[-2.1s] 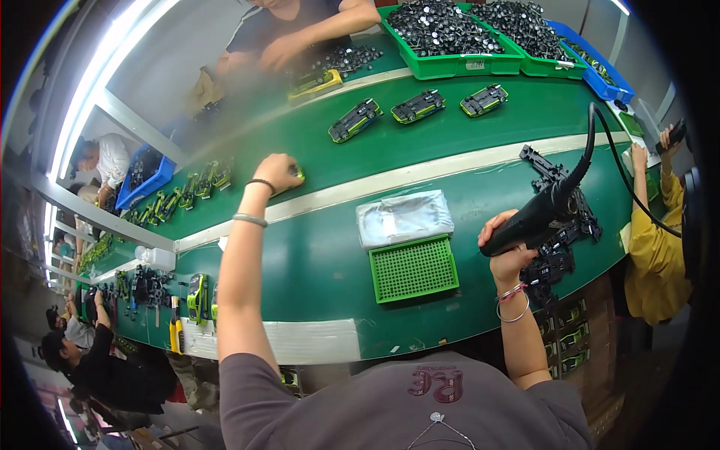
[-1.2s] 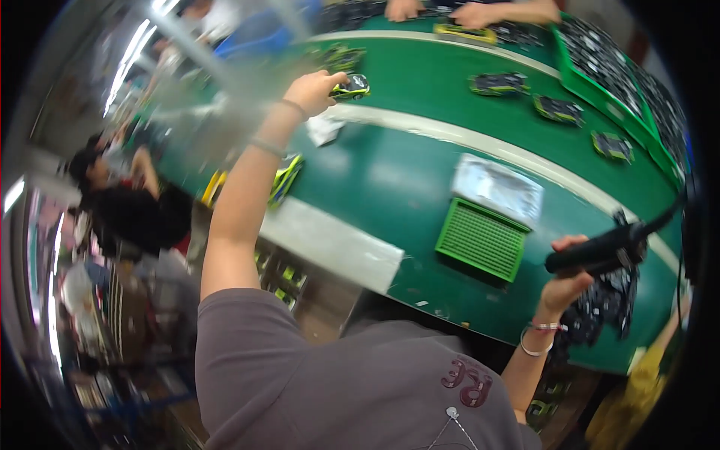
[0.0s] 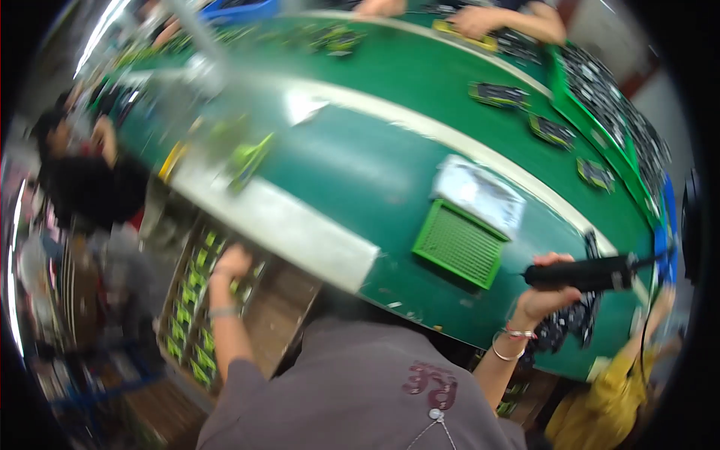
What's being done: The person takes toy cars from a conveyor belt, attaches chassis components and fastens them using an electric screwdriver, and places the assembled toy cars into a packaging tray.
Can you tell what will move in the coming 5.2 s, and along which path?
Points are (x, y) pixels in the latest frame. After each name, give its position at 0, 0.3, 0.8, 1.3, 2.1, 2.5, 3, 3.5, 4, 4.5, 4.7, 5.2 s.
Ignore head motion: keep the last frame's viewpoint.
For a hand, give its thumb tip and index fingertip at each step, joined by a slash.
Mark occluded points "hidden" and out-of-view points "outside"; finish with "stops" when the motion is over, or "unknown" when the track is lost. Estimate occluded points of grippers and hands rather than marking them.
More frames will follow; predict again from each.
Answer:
black electric screwdriver: (579, 274) (580, 274) (565, 277) (576, 277) (578, 271) (575, 268) (573, 268) (583, 270) (606, 201) (594, 188) (586, 180) (595, 196)
lime green toy car: (498, 94) (498, 94) (501, 99) (494, 187) (493, 198) stops
left hand: (254, 270)/(254, 256) (369, 214)/(376, 203) (495, 109)/(503, 92) (474, 199)/(498, 180) (473, 208)/(499, 195) (474, 207)/(500, 194) (474, 208)/(500, 195) (467, 203)/(500, 196) stops
right hand: (578, 298)/(560, 255) (570, 299)/(551, 259) (554, 307)/(533, 261) (564, 307)/(540, 257) (571, 321)/(536, 244) (565, 314)/(530, 241) (562, 310)/(524, 241) (575, 327)/(542, 242) (606, 248)/(557, 183) (595, 229)/(547, 181) (594, 209)/(543, 173) (601, 237)/(552, 178)

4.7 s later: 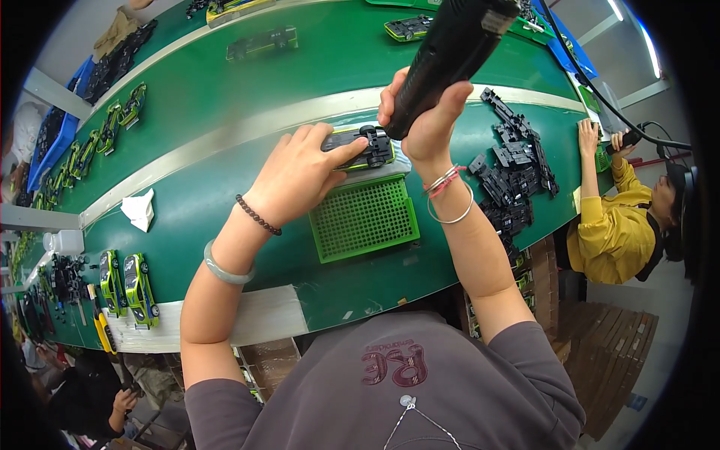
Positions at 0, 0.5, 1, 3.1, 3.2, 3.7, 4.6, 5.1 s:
black electric screwdriver: (448, 61) (471, 74) (510, 171) (324, 44) (362, 40) (500, 161) (498, 149) (489, 129)
lime green toy car: (356, 148) (356, 147) (357, 148) (334, 151) (332, 150) (183, 119) (196, 113) (274, 371)
left hand: (336, 174)/(363, 144) (335, 171)/(361, 140) (336, 172)/(364, 142) (303, 177)/(300, 129) (301, 174)/(301, 127) (202, 112)/(199, 91) (190, 130)/(196, 108) (227, 434)/(214, 436)
right hand: (479, 92)/(393, 86) (510, 120)/(406, 86) (536, 225)/(454, 166) (378, 70)/(292, 96) (426, 75)/(308, 84) (520, 204)/(461, 162) (506, 183)/(457, 151) (513, 147)/(459, 121)

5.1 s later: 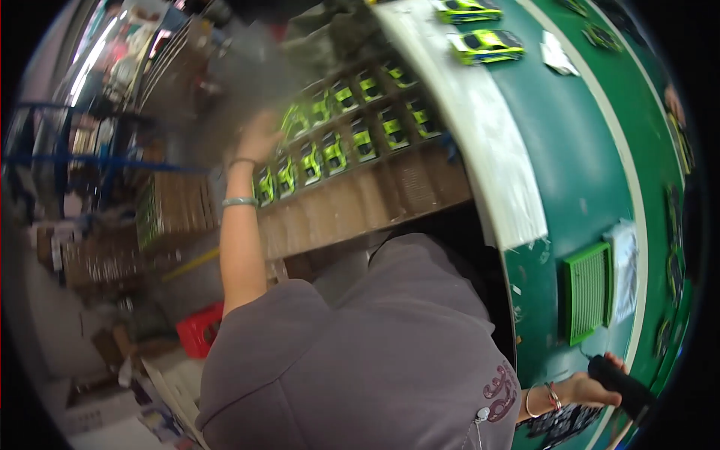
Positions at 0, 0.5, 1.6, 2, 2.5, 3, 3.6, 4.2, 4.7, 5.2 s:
black electric screwdriver: (621, 386) (623, 378) (605, 398) (609, 397) (606, 418) (625, 391) (631, 379) hidden hidden hidden
lime green toy car: (395, 197) (254, 248) hidden hidden hidden hidden hidden hidden hidden hidden
lime green toy car: (674, 214) (674, 214) (669, 226) (664, 261) (628, 285) stops
left hand: (279, 135)/(273, 120) (255, 243)/(243, 242) (662, 222)/(673, 222) (652, 248)/(666, 245) (613, 272)/(630, 275) stops
right hand: (615, 405)/(623, 361) (616, 401)/(624, 358) (585, 418)/(602, 364) (590, 416)/(606, 363) (577, 445)/(611, 378) (597, 417)/(627, 339) (606, 399)/(626, 328) unknown

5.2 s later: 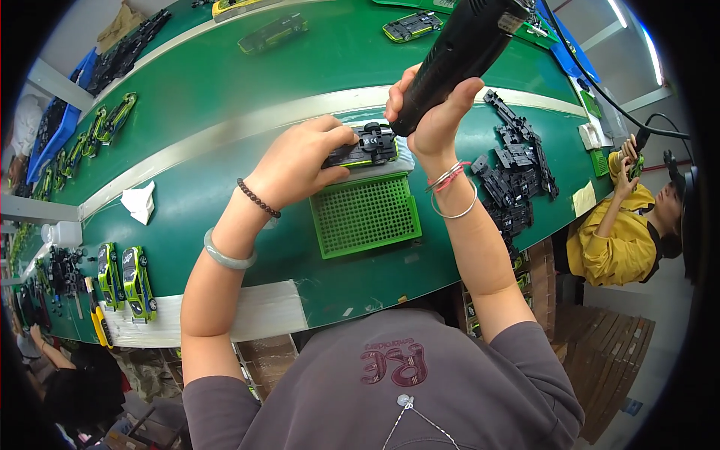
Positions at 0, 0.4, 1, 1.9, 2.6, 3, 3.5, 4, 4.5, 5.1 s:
black electric screwdriver: (456, 62) (500, 135) (486, 143) (366, 42) (395, 30) (457, 32) (450, 29) (458, 32) (436, 24) (350, 43)
lime green toy car: (359, 147) (358, 145) (359, 144) (339, 151) (333, 152) (336, 152) stops
left hand: (340, 174)/(351, 141) (341, 171)/(350, 137) (341, 171)/(350, 138) (307, 175)/(306, 134) (309, 157)/(309, 132) (323, 143)/(317, 135) (324, 139)/(314, 132) (318, 135)/(312, 131) (315, 146)/(311, 115) (301, 177)/(301, 140)
right hand: (490, 87)/(404, 84) (533, 200)/(430, 141) (505, 196)/(416, 151) (425, 90)/(306, 87) (461, 88)/(306, 79) (521, 121)/(336, 60) (514, 122)/(326, 65) (522, 135)/(329, 65) (488, 105)/(321, 65) (392, 88)/(296, 96)

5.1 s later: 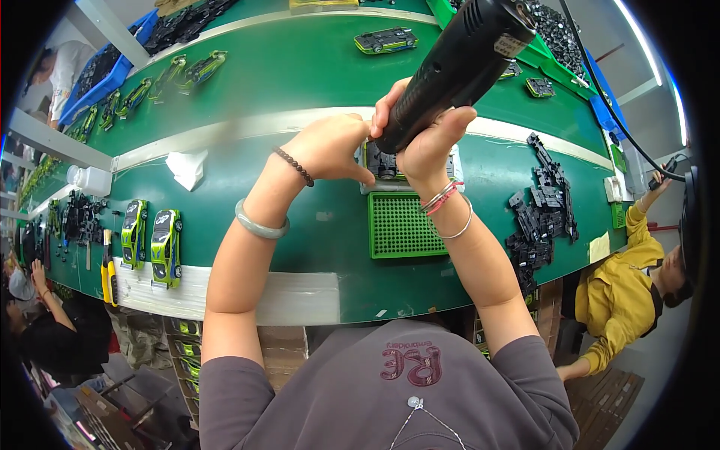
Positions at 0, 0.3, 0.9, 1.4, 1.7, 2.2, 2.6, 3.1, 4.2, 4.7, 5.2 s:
black electric screwdriver: (452, 73) (434, 70) (441, 69) (535, 194) (531, 194) (533, 194) (533, 194) (534, 194) (535, 191) (534, 188) (534, 195)
lime green toy car: (403, 162) (405, 161) (405, 158) (277, 88) (357, 86) (404, 83) (279, 84) (441, 87) (165, 148) (184, 225) (173, 229)
left hand: (362, 179)/(367, 144) (365, 179)/(365, 145) (365, 174)/(370, 135) (300, 86)/(297, 64) (393, 78)/(385, 56) (394, 91)/(407, 75) (273, 92)/(290, 70) (470, 73)/(472, 67) (168, 150)/(165, 128) (190, 227)/(172, 214) (242, 159)/(223, 143)
right hand: (485, 121)/(387, 104) (456, 117)/(376, 107) (488, 118)/(389, 101) (541, 231)/(494, 190) stops

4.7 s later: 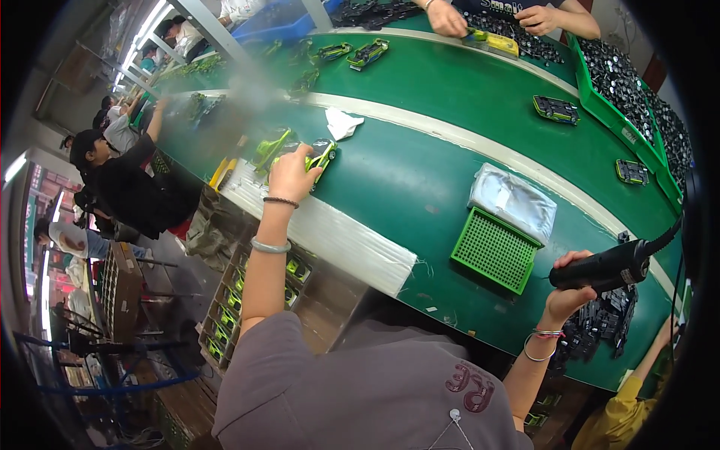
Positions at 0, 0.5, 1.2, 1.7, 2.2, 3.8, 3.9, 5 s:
black electric screwdriver: (601, 268) (598, 274) (597, 282) (600, 275) (608, 279) (630, 265) (635, 261) (611, 181)
lime green toy car: (556, 109) (556, 109) (560, 116) (536, 171) (526, 203) stops
left hand: (320, 168)/(311, 151) (388, 138)/(378, 120) (561, 128)/(559, 109) (515, 179)/(531, 160) (497, 212)/(522, 196) stops
right hand: (593, 301)/(577, 255) (589, 309)/(569, 258) (596, 319)/(571, 266) (596, 314)/(570, 260) (599, 321)/(575, 264) (617, 332)/(592, 231) (622, 324)/(595, 222) (610, 216)/(567, 181)

